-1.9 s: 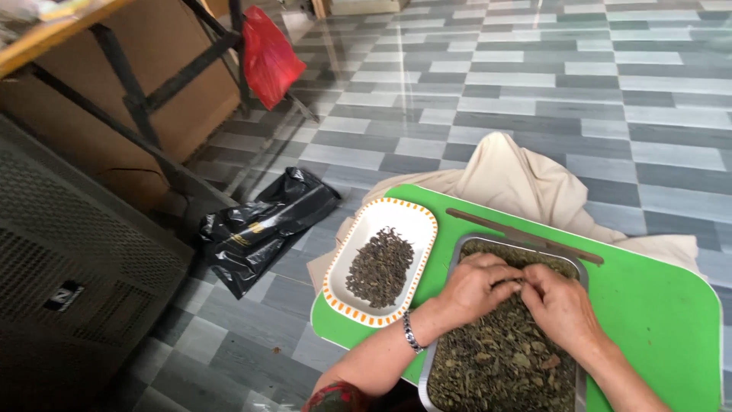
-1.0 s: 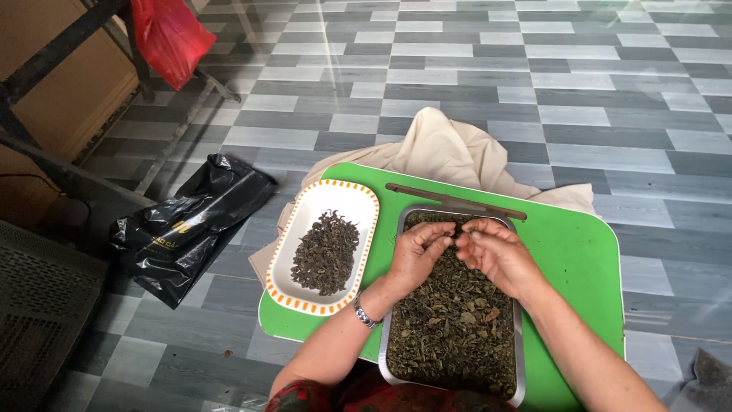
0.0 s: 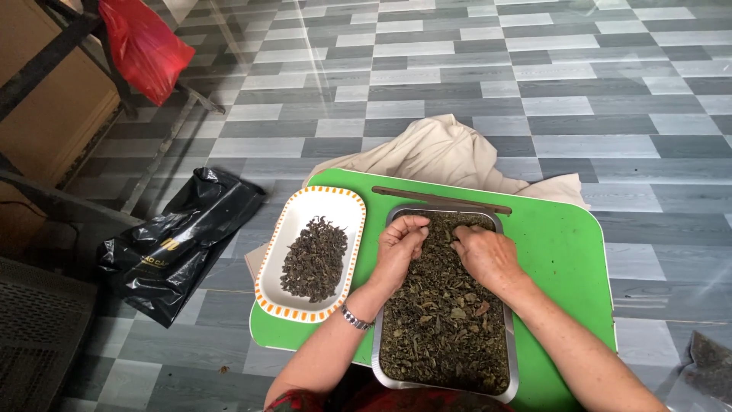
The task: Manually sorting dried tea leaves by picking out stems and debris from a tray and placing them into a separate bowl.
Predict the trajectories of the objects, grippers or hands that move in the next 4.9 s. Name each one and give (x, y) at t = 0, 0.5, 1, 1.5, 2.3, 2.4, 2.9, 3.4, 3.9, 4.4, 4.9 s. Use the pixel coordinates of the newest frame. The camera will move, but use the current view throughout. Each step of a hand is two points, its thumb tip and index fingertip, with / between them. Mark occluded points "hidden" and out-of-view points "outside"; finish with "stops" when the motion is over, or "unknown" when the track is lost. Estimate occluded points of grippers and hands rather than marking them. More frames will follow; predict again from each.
left hand: (425, 232)/(427, 221) (429, 232)/(430, 223) (430, 231)/(430, 223) (429, 233)/(430, 225) (437, 236)/(438, 228) (439, 237)/(439, 229) (430, 236)/(432, 228) (418, 227)/(418, 219) (431, 234)/(433, 227) (445, 249)/(445, 243) (442, 256)/(448, 254)
right hand: (459, 246)/(460, 240) (460, 245)/(460, 244) (461, 225)/(461, 237) (482, 211)/(479, 225) (481, 218)/(480, 224) (483, 216)/(481, 224) (481, 224)/(477, 224) (453, 244)/(442, 241) (452, 251)/(447, 245) (473, 239)/(469, 244) (474, 243)/(464, 247)

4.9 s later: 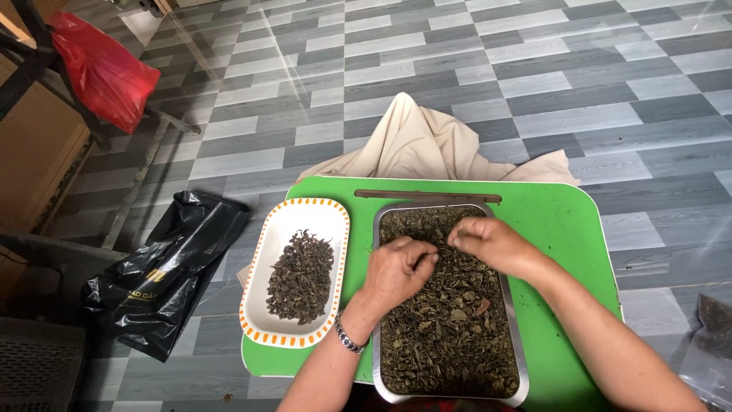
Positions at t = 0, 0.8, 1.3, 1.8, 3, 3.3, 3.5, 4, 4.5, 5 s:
left hand: (429, 256)/(434, 253) (423, 252)/(428, 250) (423, 252)/(428, 250) (429, 255)/(433, 253) (430, 260)/(436, 260) (428, 262)/(438, 261) (426, 260)/(436, 259) (422, 259)/(435, 257) (417, 239)/(427, 236) (425, 244)/(433, 241)
right hand: (459, 239)/(450, 243) (458, 253)/(449, 256) (458, 246)/(454, 249) (470, 225)/(461, 225) (465, 241)/(455, 240) (462, 250)/(453, 253) (466, 243)/(458, 251) (482, 214)/(479, 230) (456, 250)/(445, 246) (465, 227)/(464, 244)

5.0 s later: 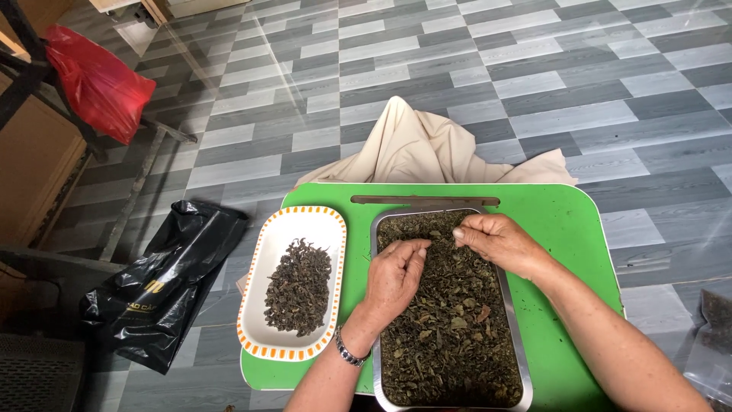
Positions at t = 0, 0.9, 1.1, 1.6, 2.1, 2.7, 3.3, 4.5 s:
small bunch of dried tea stems and leaf bits: hidden hidden hidden (482, 240) hidden hidden (471, 252) hidden
left hand: (421, 249)/(430, 246) (425, 251)/(432, 245) (425, 251)/(433, 245) (424, 251)/(432, 246) (409, 245)/(416, 239) (411, 246)/(419, 243) (413, 243)/(424, 234) (492, 301)/(489, 286)
right hand: (462, 231)/(461, 247) (454, 272)/(446, 258) (451, 264)/(444, 259) (469, 220)/(466, 237) (440, 252)/(433, 242) (449, 238)/(446, 241) (470, 232)/(455, 241) (488, 219)/(482, 240)

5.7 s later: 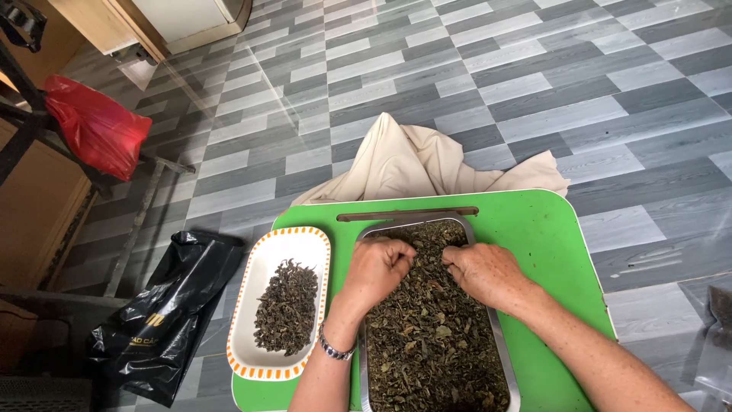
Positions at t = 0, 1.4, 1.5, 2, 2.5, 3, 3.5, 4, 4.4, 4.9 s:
left hand: (405, 258)/(413, 254) (393, 245)/(394, 238) (396, 246)/(396, 237) (441, 290)/(446, 285) (405, 266)/(412, 258) (405, 264)/(413, 259) (417, 282)/(422, 274) (419, 281)/(422, 276) (414, 272)/(418, 268) (410, 250)/(416, 251)
right hand: (456, 265)/(450, 270) (455, 244)/(445, 254) (456, 246)/(444, 248) (459, 243)/(448, 249) (452, 268)/(440, 267) (445, 269)/(435, 264) (454, 242)/(443, 249) (448, 290)/(445, 300) (447, 298)/(442, 303) (457, 248)/(448, 255)

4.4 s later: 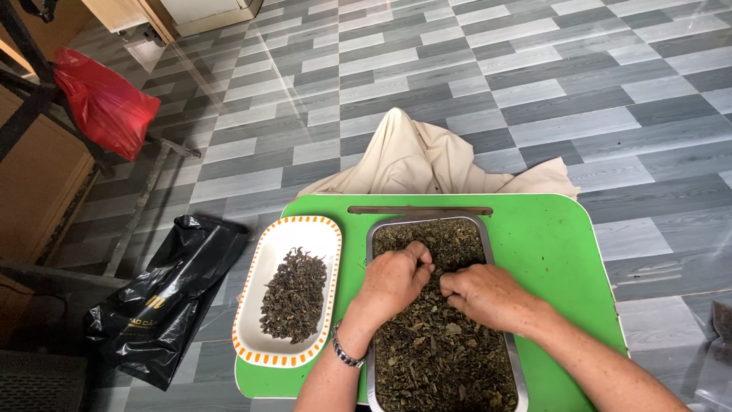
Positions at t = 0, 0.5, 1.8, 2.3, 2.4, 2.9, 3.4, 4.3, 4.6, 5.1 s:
left hand: (424, 269)/(428, 266) (422, 247)/(428, 248) (424, 250)/(430, 252) (414, 264)/(422, 262) (420, 276)/(414, 271) (426, 282)/(422, 263) (427, 274)/(424, 263) (404, 240)/(421, 239) (409, 240)/(422, 244) (414, 241)/(427, 246)
right hand: (454, 298)/(448, 302) (468, 248)/(459, 254) (462, 254)/(454, 261) (464, 263)/(457, 268) (464, 264)/(456, 270) (462, 264)/(456, 269) (463, 266)/(460, 271) (462, 272)/(456, 271) (467, 267)/(461, 263) (463, 275)/(457, 273)

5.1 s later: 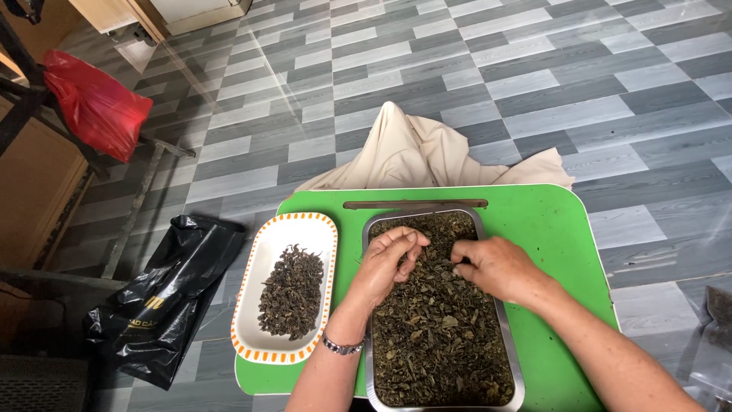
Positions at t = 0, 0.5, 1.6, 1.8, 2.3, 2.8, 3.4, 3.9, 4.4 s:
small bunch of dried tea stems and leaf bits: hidden hidden hidden hidden (484, 256) (497, 240) (503, 237) hidden hidden
left hand: (411, 236)/(424, 241) (440, 272)/(440, 256) (431, 255)/(434, 265) (434, 257)/(433, 270) (406, 231)/(416, 240) (421, 241)/(431, 240) (473, 279)/(462, 250) (413, 267)/(416, 257) (407, 256)/(411, 252)
right hand: (461, 268)/(455, 267) (454, 261)/(448, 258) (443, 270)/(436, 252) (443, 272)/(441, 259) (467, 236)/(464, 240) (490, 204)/(492, 228) (495, 200)/(497, 224) (477, 261)/(471, 262) (470, 273)/(467, 276)

